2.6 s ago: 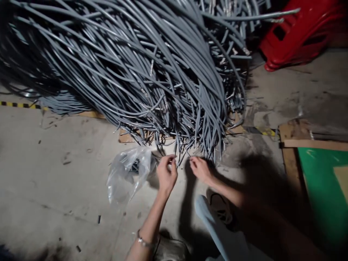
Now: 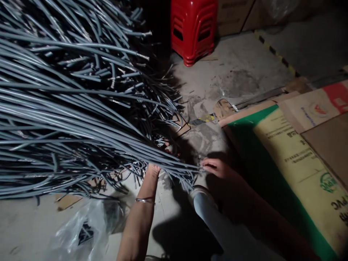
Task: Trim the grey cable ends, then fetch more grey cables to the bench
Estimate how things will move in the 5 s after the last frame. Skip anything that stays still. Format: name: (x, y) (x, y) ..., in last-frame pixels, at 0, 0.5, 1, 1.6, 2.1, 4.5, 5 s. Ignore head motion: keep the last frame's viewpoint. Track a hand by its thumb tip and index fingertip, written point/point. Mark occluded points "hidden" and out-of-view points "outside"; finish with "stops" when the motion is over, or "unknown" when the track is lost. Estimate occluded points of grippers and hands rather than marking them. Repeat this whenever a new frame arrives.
bundle of long grey cables: (58, 112) (70, 117) (38, 117) stops
few grey cables with stripped ends: hidden hidden hidden (161, 181) (120, 197) (75, 236) hidden
right hand: (205, 167)/(200, 164) (196, 168)/(189, 157) (198, 158)/(195, 156) (231, 201)/(222, 195) unknown

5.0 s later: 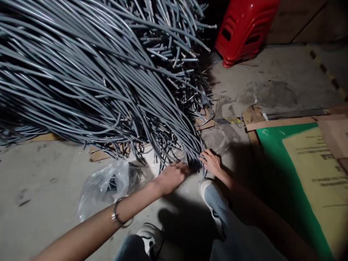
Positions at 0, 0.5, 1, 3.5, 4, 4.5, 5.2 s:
few grey cables with stripped ends: hidden hidden (203, 150) (163, 159) (176, 154) (175, 157) (174, 163)
left hand: (183, 177)/(189, 172) (200, 165)/(199, 166) (219, 155)/(213, 158) (175, 161)/(179, 160) (188, 157)/(188, 157) (188, 159)/(185, 158) (183, 163)/(185, 164)
right hand: (201, 158)/(201, 156) (237, 172)/(236, 171) (221, 167)/(218, 173) (199, 139)/(198, 137) (233, 197)/(228, 198) (224, 178)/(223, 177) (198, 155)/(193, 154)

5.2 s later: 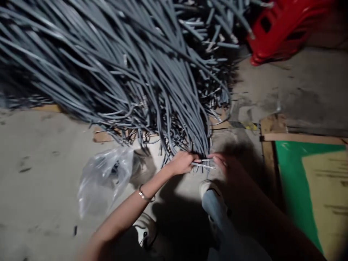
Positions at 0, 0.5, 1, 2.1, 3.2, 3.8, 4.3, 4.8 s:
handful of grey cable sheath offcuts: hidden hidden (224, 174) hidden hidden (207, 156) hidden hidden
few grey cables with stripped ends: (185, 161) (175, 176) (165, 165) (181, 172) (163, 177) hidden hidden hidden
few grey cables with stripped ends: hidden hidden hidden hidden hidden hidden (201, 168) (164, 170)
left hand: (194, 162)/(196, 163) (183, 193)/(190, 198) (171, 174)/(174, 170) (212, 201)/(201, 200) (174, 183)/(173, 182) (192, 161)/(192, 162) (220, 185)/(218, 183) (175, 178)/(182, 177)
right hand: (215, 158)/(208, 156) (227, 200)/(225, 202) (222, 172)/(219, 172) (226, 206)/(226, 208) unknown

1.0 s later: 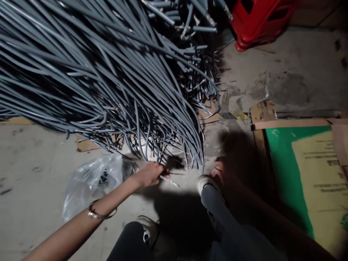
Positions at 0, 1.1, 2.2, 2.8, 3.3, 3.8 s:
handful of grey cable sheath offcuts: (216, 170) hidden hidden (199, 154) hidden hidden
few grey cables with stripped ends: (155, 170) (170, 177) (154, 184) hidden hidden hidden
few grey cables with stripped ends: hidden hidden hidden hidden (191, 169) (153, 176)
left hand: (162, 179)/(166, 174) (202, 204)/(192, 204) (165, 188)/(164, 186) (184, 161)/(184, 162) (211, 185)/(209, 182) (166, 183)/(174, 179)
right hand: (214, 169)/(211, 169) (217, 206)/(219, 207) unknown

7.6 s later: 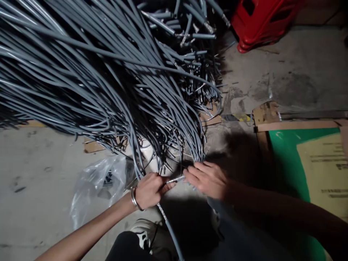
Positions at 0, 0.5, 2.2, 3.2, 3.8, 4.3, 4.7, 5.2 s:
handful of grey cable sheath offcuts: (188, 176) (208, 176) hidden (202, 155) (197, 147) (194, 142) (198, 146) (213, 149)
left hand: (175, 183)/(166, 189) (168, 171)/(162, 177) (173, 169)/(177, 171) (173, 146)/(174, 146) (164, 148)/(158, 151) (184, 139)/(182, 140) (178, 135)/(175, 137) (191, 142)/(193, 141)
right hand: (188, 179)/(188, 178) (191, 181)/(198, 183) (229, 163)/(232, 163) (195, 153)/(197, 159) (232, 156)/(233, 162) (192, 143)/(191, 139) (193, 146)/(194, 145) (207, 154)/(206, 154)

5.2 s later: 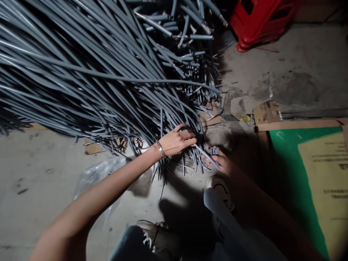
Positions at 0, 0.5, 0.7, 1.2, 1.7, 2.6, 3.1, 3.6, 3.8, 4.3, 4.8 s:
handful of grey cable sheath offcuts: (213, 151) (215, 154) (215, 157) (216, 174) (225, 158) hidden hidden (223, 161) (233, 157) (215, 202) (149, 196)
grey cable with stripped end: hidden hidden hidden hidden hidden hidden hidden (201, 150) (192, 159) (143, 194) (148, 209)
left hand: (190, 144)/(192, 143) (193, 147)/(190, 146) (193, 150)/(188, 149) (189, 167)/(179, 166) (187, 160)/(180, 157) (195, 186)/(184, 181) (193, 180)/(201, 168) (220, 141)/(218, 137) (213, 153)/(215, 151) (185, 207)/(189, 212) (157, 259)/(159, 252)
right hand: (206, 156)/(206, 156) (207, 158)/(206, 149) (205, 164)/(209, 165) (215, 179)/(222, 185) (215, 160)/(219, 166) unknown

